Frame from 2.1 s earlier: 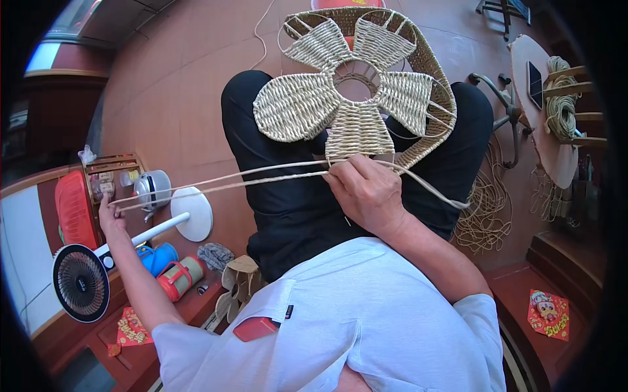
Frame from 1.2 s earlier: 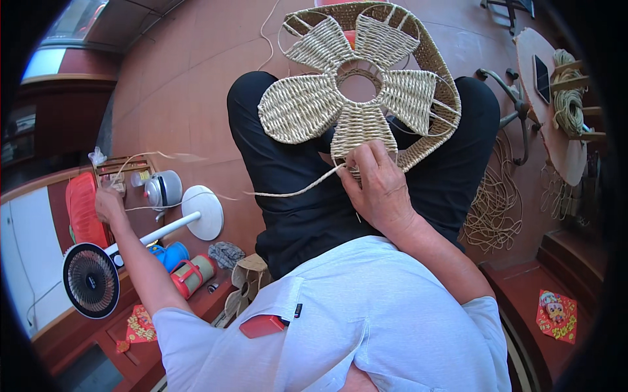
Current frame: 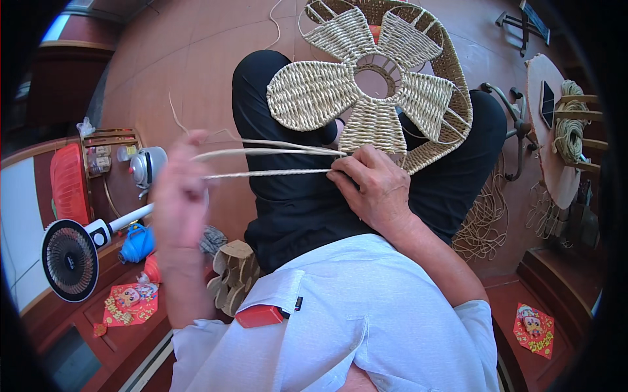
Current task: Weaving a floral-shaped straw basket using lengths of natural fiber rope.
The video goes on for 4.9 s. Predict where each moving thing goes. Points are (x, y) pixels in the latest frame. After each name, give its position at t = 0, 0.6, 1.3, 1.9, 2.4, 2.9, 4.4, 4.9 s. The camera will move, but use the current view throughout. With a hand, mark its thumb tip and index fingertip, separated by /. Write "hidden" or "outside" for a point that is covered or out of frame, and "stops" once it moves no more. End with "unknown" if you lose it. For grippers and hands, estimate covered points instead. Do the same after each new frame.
length of natural fiber weaving rope: (257, 152) (290, 140) (230, 160) (251, 127) (262, 145) (266, 148) (288, 156) (291, 156)
left hand: (179, 154)/(195, 135) (259, 159)/(262, 150) (95, 150)/(92, 136) (343, 186)/(356, 163) (366, 187)/(369, 168) (360, 189)/(362, 161) (391, 180)/(389, 172) (396, 190)/(390, 166)
right hand: (337, 174)/(343, 169) (353, 157)/(361, 157) (358, 154)/(366, 152) (365, 148)/(372, 147) (378, 168)/(384, 165) (371, 160)/(376, 151) (411, 167)/(414, 142) (408, 168)/(414, 136)

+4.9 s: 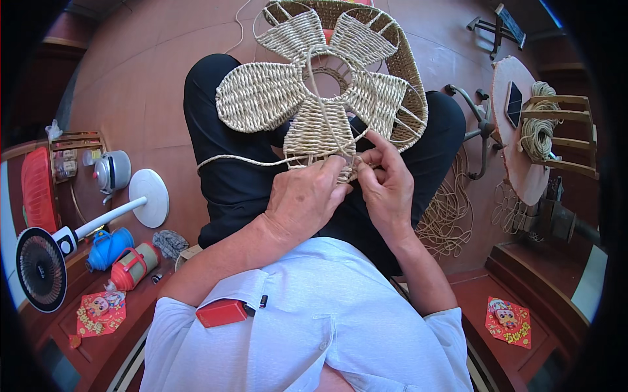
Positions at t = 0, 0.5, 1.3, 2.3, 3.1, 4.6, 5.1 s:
flower-shaped woven straw basket: (326, 84) (330, 84) (341, 87) (344, 92) (344, 88) (327, 84) (326, 84)
length of natural fiber weaving rope: (240, 159) (361, 80) (416, 208) (388, 161) (401, 173) (411, 152) (411, 143)
left hand: (347, 191)/(341, 167) (360, 177)/(356, 162) (349, 160)/(340, 160) (323, 143)/(311, 150) (338, 159)/(330, 156) (342, 161)/(334, 160) (346, 187)/(341, 171)
right hand: (361, 168)/(367, 136) (385, 165)/(378, 146) (533, 256)/(532, 252) (311, 280)/(318, 271) (341, 276)/(345, 273) (410, 189)/(409, 179) (363, 166)/(361, 146)

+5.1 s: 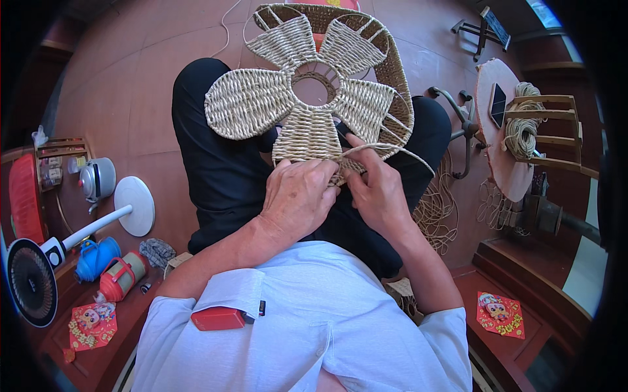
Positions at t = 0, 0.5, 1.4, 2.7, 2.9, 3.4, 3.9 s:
length of natural fiber weaving rope: (397, 148) (396, 157) (446, 214) (381, 170) (381, 172) (377, 171) (376, 165)
left hand: (334, 192)/(328, 177) (342, 189)/(339, 169) (350, 167)/(340, 166) (273, 165)/(268, 155) (288, 166)/(287, 156) (308, 158)/(308, 142) (318, 166)/(313, 138)
right hand: (351, 172)/(349, 152) (372, 176)/(365, 148) (538, 276)/(535, 279) (323, 184)/(322, 171) (323, 177)/(325, 168) (323, 180)/(325, 171) (324, 185)/(327, 171)

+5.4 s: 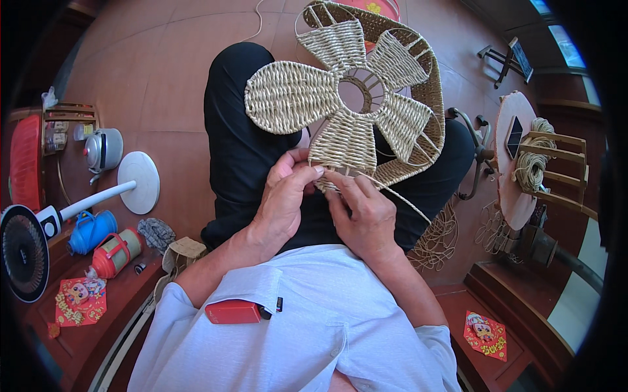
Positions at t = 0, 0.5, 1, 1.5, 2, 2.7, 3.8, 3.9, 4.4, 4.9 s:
length of natural fiber weaving rope: (397, 194) (398, 196) (395, 196) (234, 152) (200, 167) (214, 182) (229, 163) (234, 156) (187, 150) (238, 142)
left hand: (319, 166)/(316, 152) (321, 165)/(322, 147) (304, 165)/(318, 151) (150, 131)/(157, 119) (88, 157)/(83, 160) (91, 121)/(89, 126) (302, 164)/(304, 147) (290, 164)/(297, 150) (44, 147)/(49, 147) (294, 186)/(295, 170)
right hand: (334, 193)/(333, 174) (330, 190)/(330, 174) (330, 189)/(336, 179) (307, 182)/(308, 172) (308, 179)/(317, 180) (319, 171)/(330, 170) (314, 182)/(319, 171) (315, 182)/(318, 170) (308, 172)/(315, 171) (325, 163)/(333, 164)

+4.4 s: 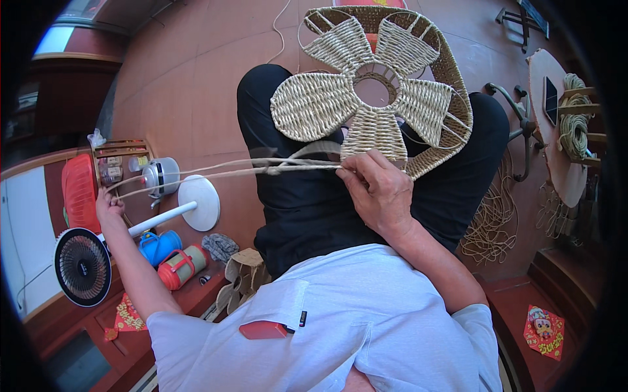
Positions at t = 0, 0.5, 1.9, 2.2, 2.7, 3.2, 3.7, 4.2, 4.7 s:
length of natural fiber weaving rope: (240, 169) (275, 154) (278, 166) (279, 170) (277, 174) (279, 173) (283, 179) (287, 164) (290, 169)
left hand: (100, 180)/(106, 180) (334, 187)/(333, 173) (354, 197)/(360, 167) (362, 194)/(361, 167) (372, 201)/(371, 172) (360, 191)/(362, 167) (376, 180)/(384, 176) (382, 179)/(394, 166) (394, 174)/(402, 160)
right hand: (343, 172)/(350, 171) (358, 162)/(366, 161) (368, 162)/(374, 156) (383, 174)/(385, 167) (378, 169)/(381, 169) (384, 174)/(386, 172) (402, 178)/(402, 166) (413, 172)/(413, 146) (413, 163)/(412, 137)

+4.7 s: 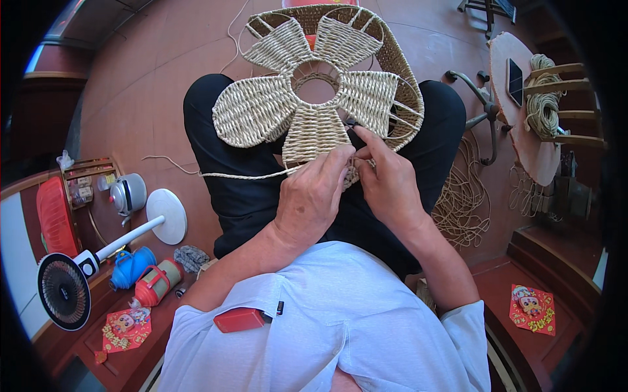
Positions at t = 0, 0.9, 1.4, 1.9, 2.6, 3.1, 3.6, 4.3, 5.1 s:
length of natural fiber weaving rope: (235, 176) (476, 183) (414, 146) (408, 150) (405, 166) (404, 160) (472, 176) (404, 149) (396, 169)
left hand: (342, 170)/(349, 156) (369, 167)/(362, 164) (346, 163)/(337, 166) (321, 160)/(313, 160) (341, 167)/(345, 160) (323, 162)/(324, 153) (381, 170)/(380, 156) (329, 150)/(322, 154) (326, 163)/(326, 156)
right hand: (362, 158)/(359, 131) (566, 210)/(567, 215) (491, 202)/(487, 195) (347, 165)/(352, 159) (358, 161)/(342, 133) (384, 165)/(367, 141) (554, 193)/(555, 196) (417, 193)/(412, 179) (345, 183)/(343, 165)

